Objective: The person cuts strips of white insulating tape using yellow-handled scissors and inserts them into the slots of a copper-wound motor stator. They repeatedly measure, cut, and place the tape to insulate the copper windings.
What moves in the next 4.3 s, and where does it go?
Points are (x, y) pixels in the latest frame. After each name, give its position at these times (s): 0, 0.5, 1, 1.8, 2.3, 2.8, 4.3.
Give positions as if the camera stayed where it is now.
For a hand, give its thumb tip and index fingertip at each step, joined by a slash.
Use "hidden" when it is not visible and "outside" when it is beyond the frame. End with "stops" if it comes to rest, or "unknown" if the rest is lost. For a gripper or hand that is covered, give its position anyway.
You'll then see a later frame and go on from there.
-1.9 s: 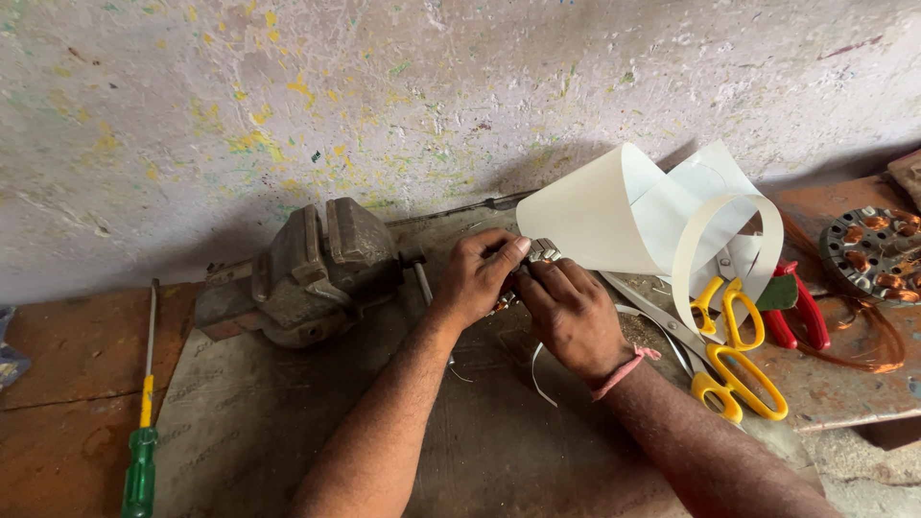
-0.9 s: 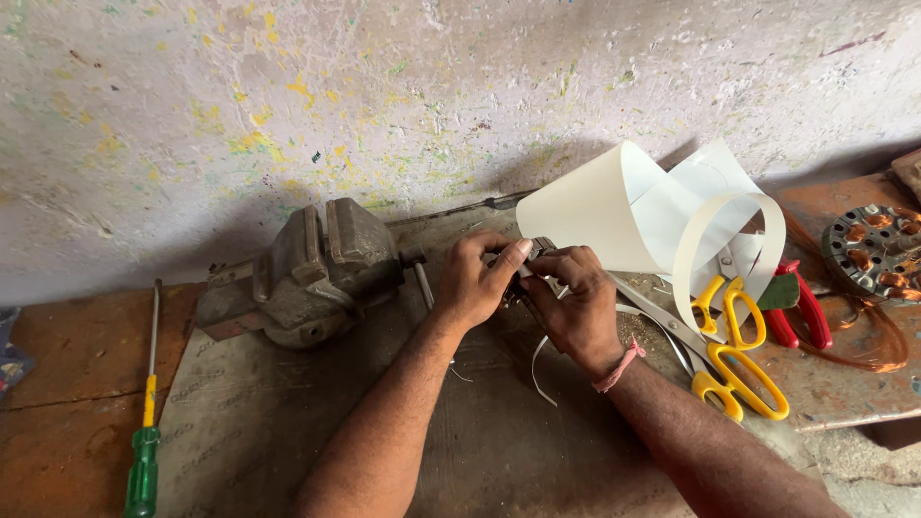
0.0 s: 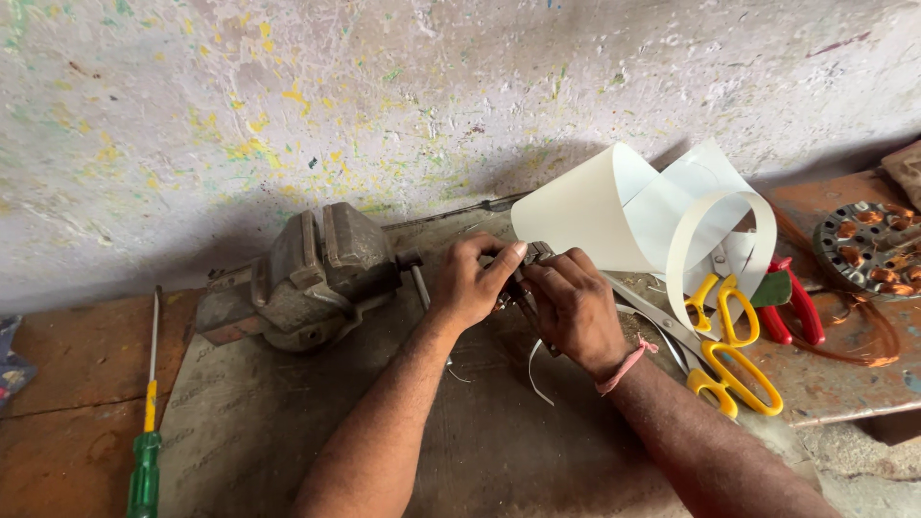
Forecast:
right hand: (532, 286)/(527, 270) (528, 272)/(536, 274) (529, 278)/(536, 272) (523, 298)/(518, 276) (523, 300)/(517, 273) (530, 274)/(534, 260) (523, 275)/(533, 243)

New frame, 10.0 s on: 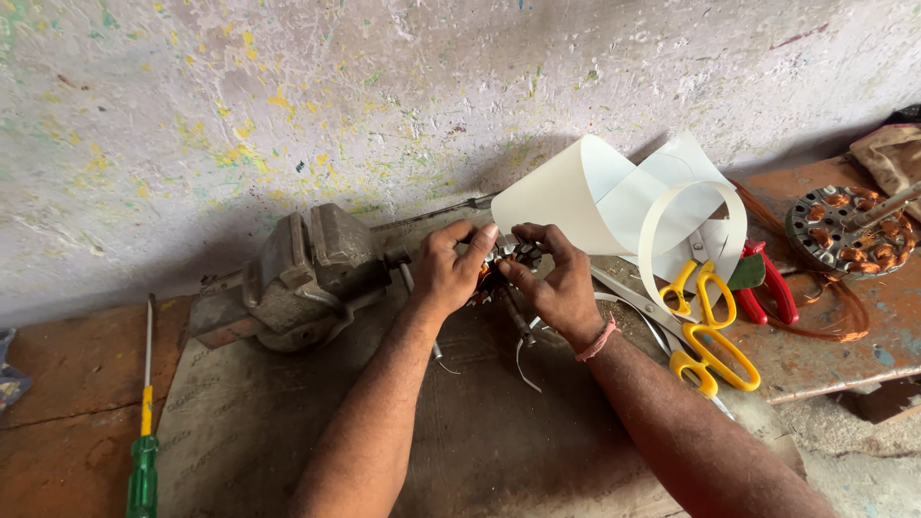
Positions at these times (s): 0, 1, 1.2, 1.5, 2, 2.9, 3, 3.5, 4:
left hand: (492, 228)/(486, 247) (488, 234)/(486, 245) (490, 235)/(488, 245) (489, 228)/(459, 217) (493, 242)/(485, 220) (474, 227)/(479, 230) (476, 230)/(476, 226) (500, 254)/(481, 216) (504, 259)/(481, 206)
right hand: (502, 268)/(519, 231) (510, 271)/(509, 264) (510, 272)/(508, 266) (527, 258)/(529, 244) (520, 263)/(518, 259) (506, 267)/(509, 230) (509, 264)/(510, 228) stops

